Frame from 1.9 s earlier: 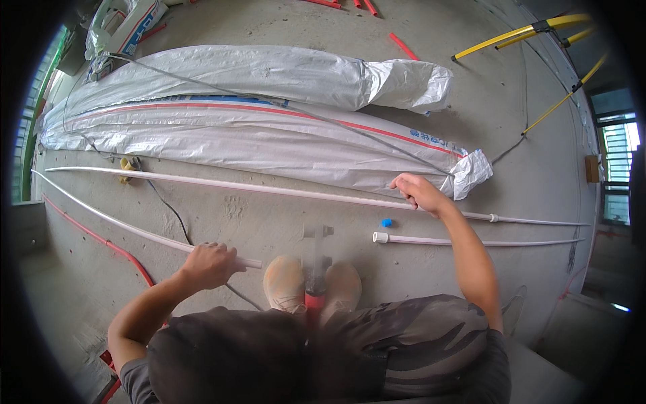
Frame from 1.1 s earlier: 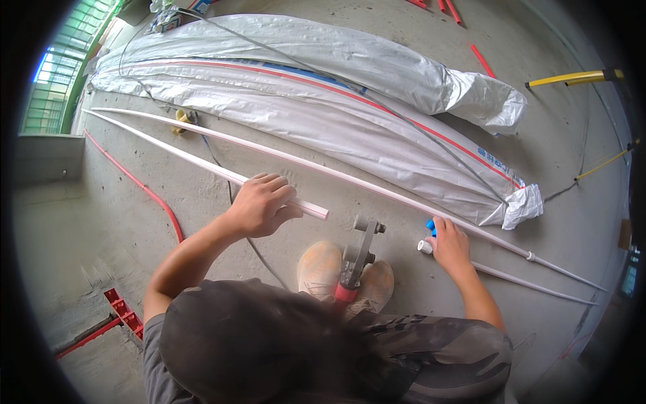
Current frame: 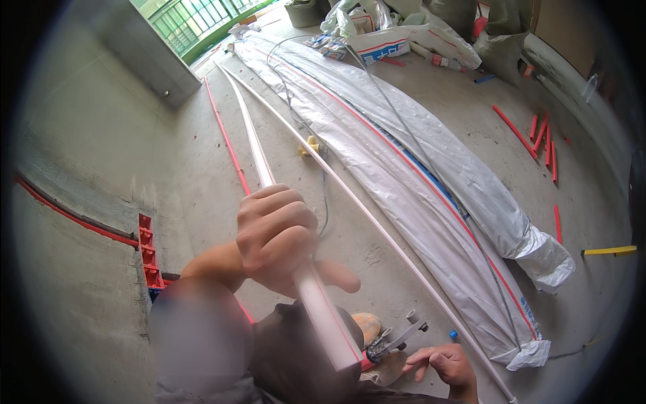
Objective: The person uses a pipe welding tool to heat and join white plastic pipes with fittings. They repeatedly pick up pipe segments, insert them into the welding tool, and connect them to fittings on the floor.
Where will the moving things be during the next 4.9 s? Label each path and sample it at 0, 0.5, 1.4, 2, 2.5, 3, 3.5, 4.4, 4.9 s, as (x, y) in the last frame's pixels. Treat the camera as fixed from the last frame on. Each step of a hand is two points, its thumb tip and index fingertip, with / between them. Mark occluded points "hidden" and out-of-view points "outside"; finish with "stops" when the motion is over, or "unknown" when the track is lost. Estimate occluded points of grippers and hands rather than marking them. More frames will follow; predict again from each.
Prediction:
white plastic pipe with plain ends: (262, 167) (313, 194) (316, 206) (339, 234) (341, 239) (335, 223) (340, 224) (348, 234) (348, 239)
white plastic pipe with end coupling: (484, 403) (484, 403) (484, 403) (520, 399) outside (519, 395) (509, 361) (497, 344) (492, 346)
left hand: (355, 292)/(293, 248) (384, 307)/(374, 287) (377, 297)/(373, 289) (366, 286)/(364, 279) (364, 279)/(359, 271) (367, 287)/(364, 278) (376, 289)/(367, 278) (377, 301)/(373, 289) (375, 304)/(372, 294)
right hand: (427, 354)/(410, 356) (425, 346)/(427, 329) (459, 342)/(455, 341) (432, 363)/(440, 356) (428, 358)/(438, 353) (432, 361)/(443, 355) (421, 346)/(432, 337) (417, 345)/(425, 336) (415, 346)/(423, 339)

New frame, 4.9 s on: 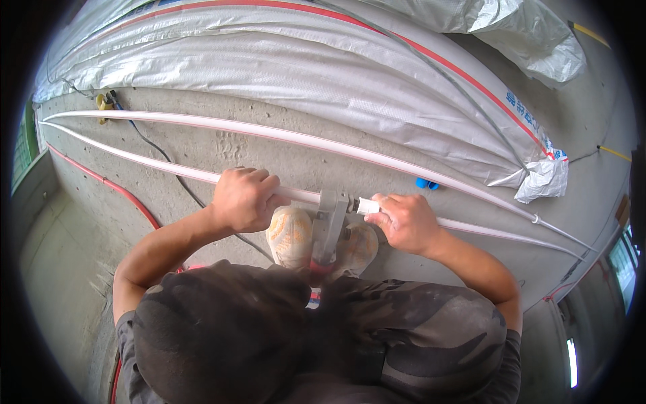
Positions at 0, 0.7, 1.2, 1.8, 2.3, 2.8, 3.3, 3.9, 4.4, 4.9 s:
white plastic pipe with plain ends: (182, 171) (183, 179) (183, 183) (181, 185) (172, 167) (163, 164) (165, 162) stops
white plastic pipe with end coupling: (479, 230) (476, 230) (473, 237) (469, 236) (483, 243) (487, 273) (483, 256) (482, 252) stops
left hand: (280, 200)/(264, 195) (280, 213)/(265, 208) (279, 219)/(263, 214) (282, 219)/(266, 213) (293, 200)/(277, 191) (298, 189)/(284, 181) (302, 194)/(284, 187) (303, 196)/(283, 188) stops
right hand: (368, 220)/(374, 202) (363, 232)/(372, 216) (363, 236)/(369, 218) (360, 236)/(368, 221) (363, 217)/(376, 211) (366, 207)/(375, 199) (366, 211)/(372, 196) stops

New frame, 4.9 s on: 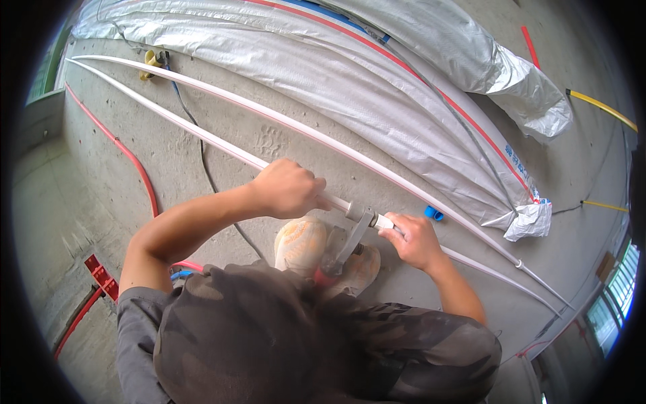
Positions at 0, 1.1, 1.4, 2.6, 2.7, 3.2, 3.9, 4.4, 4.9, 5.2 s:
white plastic pipe with plain ends: (208, 137) (209, 136) (229, 170) (228, 175) (229, 172) (236, 171) (244, 167) (249, 155) (267, 121) (251, 119)
white plastic pipe with end coupling: (479, 267) (513, 283) (495, 292) (483, 291) (481, 287) (476, 278) (479, 271) (481, 265) (488, 241) (478, 244)
left hand: (323, 208)/(305, 195) (298, 208)/(286, 188) (327, 245)/(321, 229) (331, 243)/(324, 230) (332, 241)/(323, 228) (330, 241)/(331, 224) (337, 238)/(332, 223) (340, 229)/(336, 213) (358, 184)/(345, 168) (304, 166)/(299, 150)
right hand: (380, 235)/(386, 220) (446, 255)/(455, 242) (407, 277)/(421, 254) (388, 273)/(400, 249) (385, 269)/(397, 247) (385, 264)/(392, 244) (384, 259)/(393, 236) (389, 250)/(398, 225) (404, 215)/(415, 195) (435, 238)/(446, 230)

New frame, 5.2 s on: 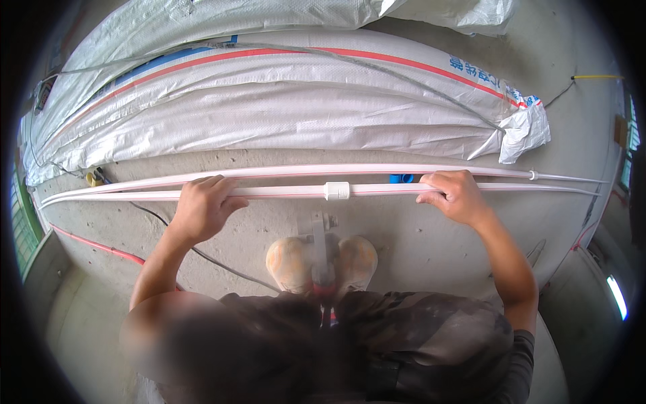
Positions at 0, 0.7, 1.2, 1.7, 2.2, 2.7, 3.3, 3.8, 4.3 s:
white plastic pipe with plain ends: (177, 195) (189, 198) stops
white plastic pipe with end coupling: (469, 187) (473, 192) (474, 188) (467, 189) (459, 192) (462, 193) (465, 193) (458, 194) (467, 194)
left hand: (246, 203)/(232, 191) (264, 203)/(250, 199) (262, 204)/(253, 197) (262, 202)/(253, 196) (276, 202)/(262, 197) (277, 202)/(265, 197) stops
right hand: (417, 201)/(426, 186) (420, 197)/(423, 187) (405, 199)/(414, 190) (388, 200)/(400, 190) (376, 201)/(378, 186) (370, 202)/(365, 184) stops

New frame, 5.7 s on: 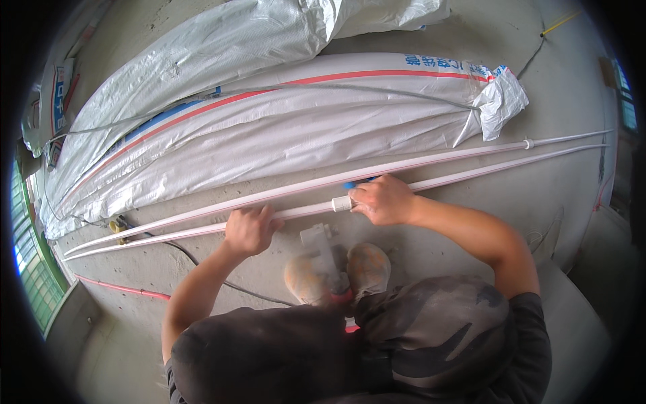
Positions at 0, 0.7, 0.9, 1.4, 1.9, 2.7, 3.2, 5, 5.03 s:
white plastic pipe with plain ends: (202, 230) (199, 231) (197, 232) (199, 234) (193, 237) stops
white plastic pipe with end coupling: (469, 174) (485, 174) (491, 172) (488, 168) (476, 165) (478, 160) (481, 168) (479, 160) (479, 159)
left hand: (279, 223)/(267, 217) (291, 222)/(277, 221) (293, 222)/(280, 221) (290, 220)/(276, 216) (282, 217)/(268, 214) (283, 215)/(267, 215) (249, 231)/(238, 224) (230, 223)/(232, 219) (230, 223)/(233, 219)
right hand: (355, 211)/(356, 199) (368, 210)/(363, 195) (371, 209)/(364, 194) (361, 209)/(345, 189) (353, 206)/(334, 194) (361, 199)/(338, 202) (360, 209)/(372, 192) (383, 196)/(383, 188) (386, 196)/(385, 187)

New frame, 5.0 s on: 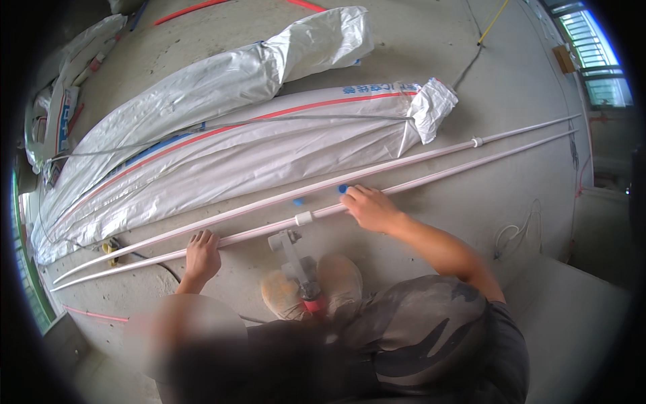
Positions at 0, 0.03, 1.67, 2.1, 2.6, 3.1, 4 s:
white plastic pipe with plain ends: (177, 255) (177, 254) (106, 260) (106, 260) (158, 250) (155, 282) (164, 341)
white plastic pipe with end coupling: (439, 175) (440, 174) (464, 170) (464, 170) (417, 172) (427, 190) (460, 243)
long white pipe with welded joint: (283, 197) (283, 197) (283, 197) (283, 197) (269, 212) (270, 244) (290, 330)
red-handled pipe welding tool: (302, 277) (302, 277) (302, 277) (302, 277) (303, 284) (263, 267) (254, 267)
left hand: (212, 247)/(215, 244) (213, 248)/(215, 243) (187, 337)/(182, 328) (164, 280)/(157, 247) (188, 245)/(191, 220) (159, 281)/(161, 275) (230, 347)/(231, 338)
right hand: (345, 212)/(344, 205) (348, 211)/(345, 204) (370, 332)/(374, 309) (334, 310)/(357, 294) (322, 323)/(325, 310) (289, 307)/(292, 290) (282, 298)/(290, 284)

